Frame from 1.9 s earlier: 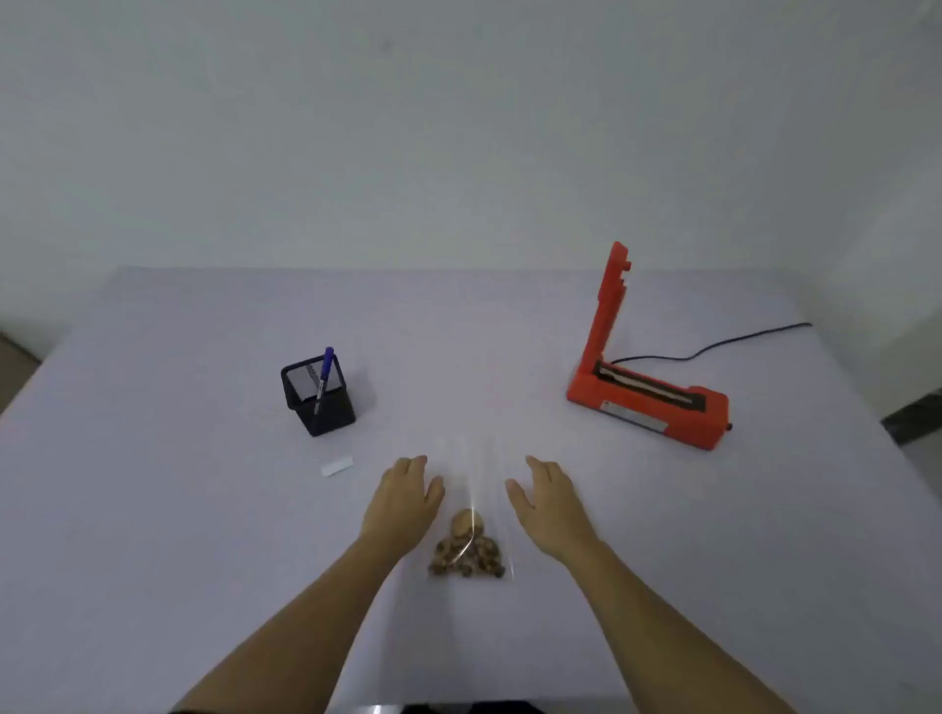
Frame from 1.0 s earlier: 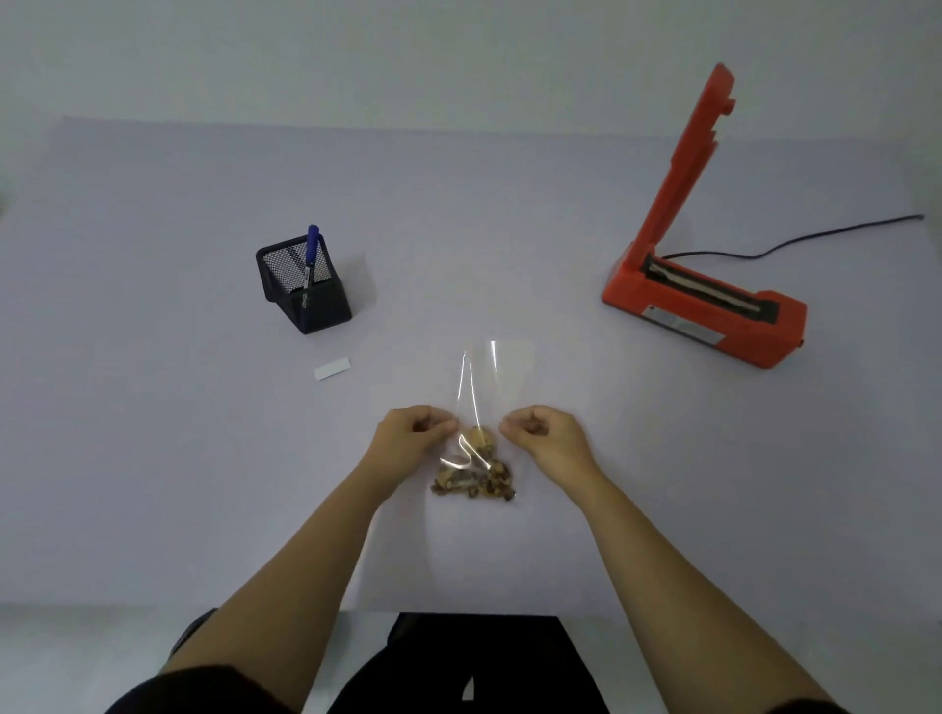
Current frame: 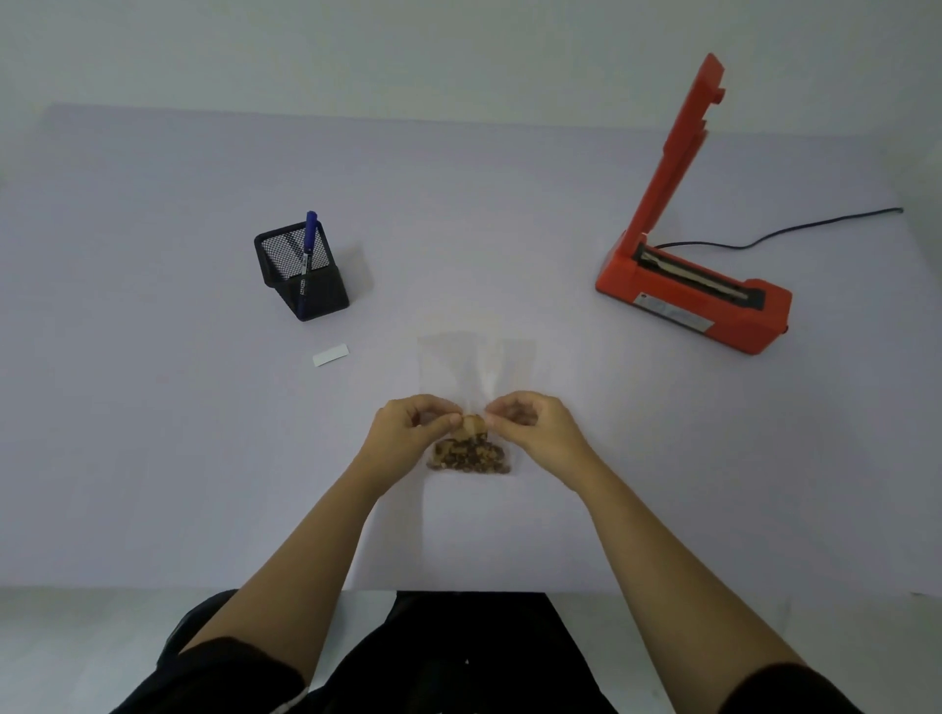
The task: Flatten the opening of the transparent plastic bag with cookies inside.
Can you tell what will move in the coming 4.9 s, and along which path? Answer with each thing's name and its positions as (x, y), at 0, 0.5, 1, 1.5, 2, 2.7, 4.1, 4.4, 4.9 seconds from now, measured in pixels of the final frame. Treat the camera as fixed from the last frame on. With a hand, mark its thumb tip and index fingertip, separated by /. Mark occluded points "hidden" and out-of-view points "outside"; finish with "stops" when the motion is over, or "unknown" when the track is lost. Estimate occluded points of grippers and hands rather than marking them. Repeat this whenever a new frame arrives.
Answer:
left hand: (456, 419)/(460, 418) (456, 425)/(457, 413) (448, 433)/(421, 376) (439, 436)/(445, 431) (439, 435)/(446, 419) (454, 436)/(457, 424) (452, 411)/(458, 412) (457, 402)/(455, 405) (455, 402)/(445, 408)
right hand: (484, 423)/(487, 415) (481, 437)/(484, 417) (486, 428)/(512, 381) (476, 432)/(469, 422) (470, 428)/(470, 411) (469, 430)/(472, 415) (478, 413)/(473, 412) (474, 407)/(474, 412) (470, 408)/(479, 414)

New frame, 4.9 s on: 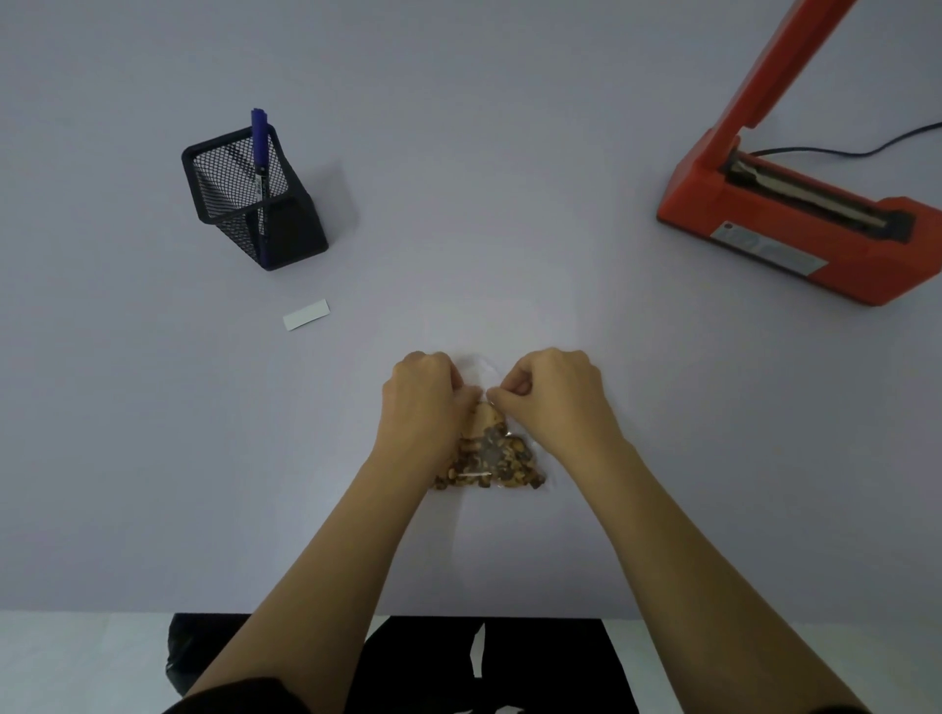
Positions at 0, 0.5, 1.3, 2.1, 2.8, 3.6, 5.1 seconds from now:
left hand: (468, 378)/(455, 384) (449, 380)/(449, 382) (461, 391)/(468, 376) (454, 388)/(466, 367) (472, 388)/(474, 388) (464, 384)/(460, 346) (467, 382)/(447, 300)
right hand: (488, 386)/(501, 393) (508, 387)/(500, 388) (513, 389)/(494, 373) (515, 391)/(488, 363) (495, 373)/(499, 378) (496, 382)/(493, 362) (493, 383)/(511, 306)

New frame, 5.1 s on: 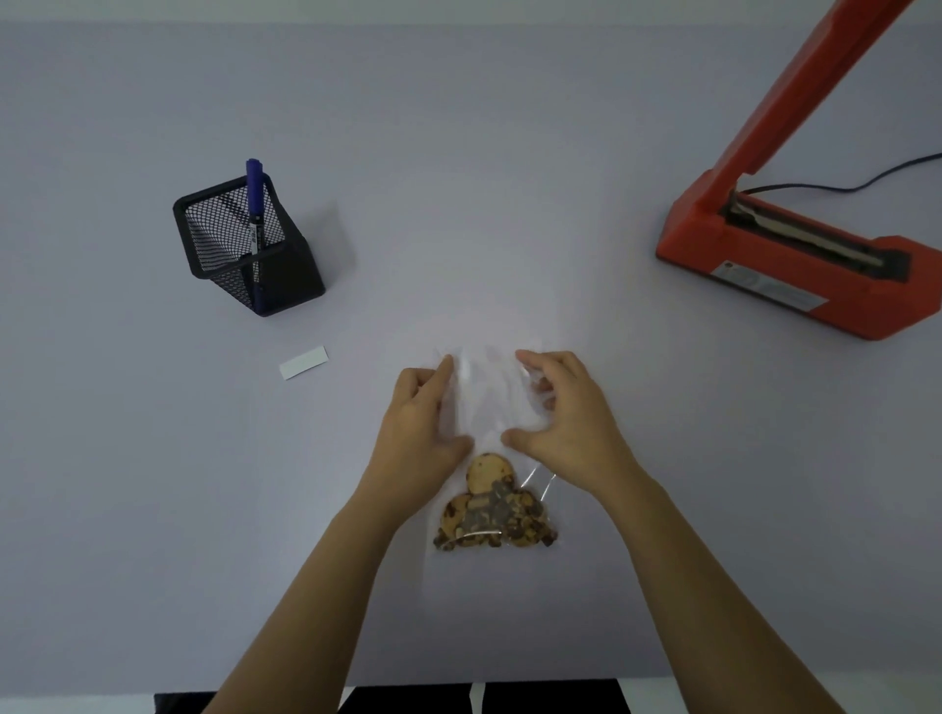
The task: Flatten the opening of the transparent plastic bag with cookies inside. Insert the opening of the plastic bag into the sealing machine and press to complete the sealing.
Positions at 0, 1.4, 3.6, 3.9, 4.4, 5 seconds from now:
clear plastic bag of cookies: (490, 458) (777, 368) (765, 330) stops
red heat sealer: (796, 262) (796, 262) (895, 228) (941, 221) (824, 240) (800, 244)
left hand: (472, 431)/(449, 346) (749, 308)/(751, 311) (751, 260)/(742, 281) stops
right hand: (500, 432)/(515, 350) (859, 329)/(910, 291) outside outside outside outside/(924, 180)

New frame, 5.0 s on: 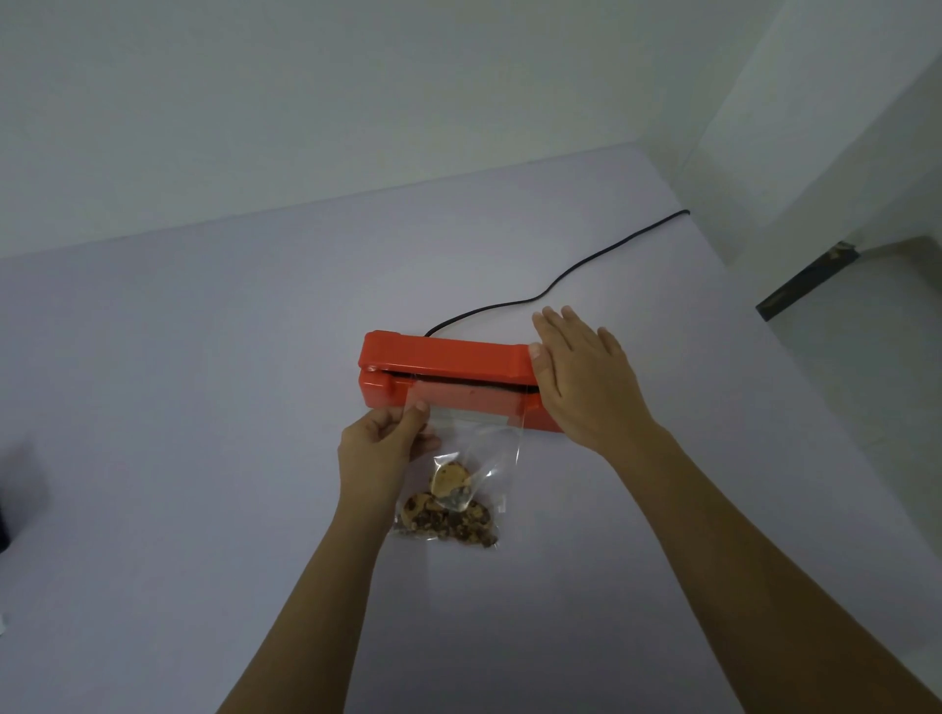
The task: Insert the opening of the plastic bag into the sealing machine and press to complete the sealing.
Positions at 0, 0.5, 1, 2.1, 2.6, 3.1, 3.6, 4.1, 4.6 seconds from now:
right hand: (536, 345)/(540, 310) (539, 326)/(542, 287) (542, 346)/(543, 318) (545, 342)/(549, 315) (551, 343)/(552, 314) (548, 342)/(550, 312) (523, 343)/(540, 283) (393, 253)/(432, 144) (558, 378)/(553, 299)

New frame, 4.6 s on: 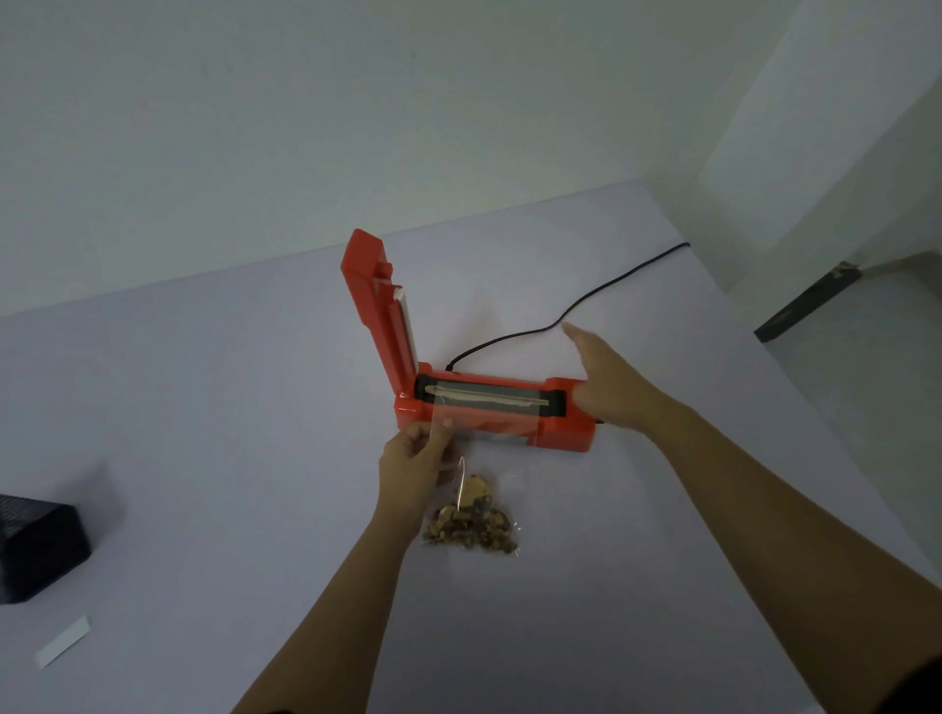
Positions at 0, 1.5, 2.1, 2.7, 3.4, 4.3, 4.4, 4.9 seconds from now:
clear plastic bag of cookies: (478, 474) (485, 468) (494, 473) (493, 465) (498, 468) (496, 459) (498, 455) (524, 445)
left hand: (445, 420)/(454, 436) (443, 408)/(440, 408) (469, 418)/(442, 428) (450, 405)/(448, 411) (463, 438)/(451, 400) (475, 412)/(480, 433) (482, 408)/(486, 423) (509, 410)/(509, 415)
right hand: (574, 403)/(567, 331) (541, 446)/(567, 363) (545, 447)/(570, 363) (544, 444)/(572, 361) (549, 443)/(575, 360) stops

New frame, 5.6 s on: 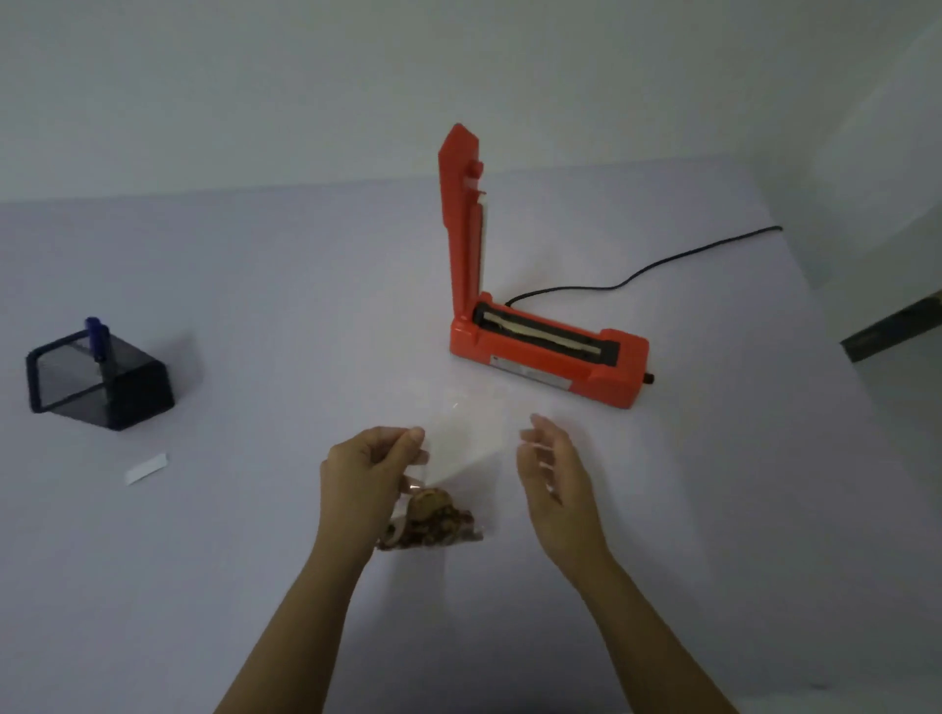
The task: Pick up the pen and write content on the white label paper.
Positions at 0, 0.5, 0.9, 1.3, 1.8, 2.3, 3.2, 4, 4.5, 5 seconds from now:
clear plastic bag of cookies: (442, 483) (375, 531) (343, 536) stops
blue marker pen: (102, 353) (102, 353) (102, 353) (102, 353) (62, 362) (63, 305) (190, 283) (216, 452) (217, 467) (216, 473)
small blue pen cap: hidden hidden hidden hidden hidden (42, 366) (124, 512) (35, 500) stops
left hand: (410, 433)/(418, 444) (349, 473)/(334, 496) (175, 455)/(166, 455) outside/(20, 407) (4, 394)/(36, 414) outside (68, 520)/(83, 524) (30, 511)/(20, 496) (118, 492)/(123, 477) (119, 494)/(128, 477)
right hand: (509, 454)/(516, 426) (412, 516)/(419, 520) (327, 461)/(334, 443) (52, 338)/(76, 312) (36, 336)/(21, 320) (14, 236)/(16, 202) (114, 244)/(93, 311) (100, 425)/(147, 450) (118, 438)/(160, 463) (128, 445)/(160, 469)

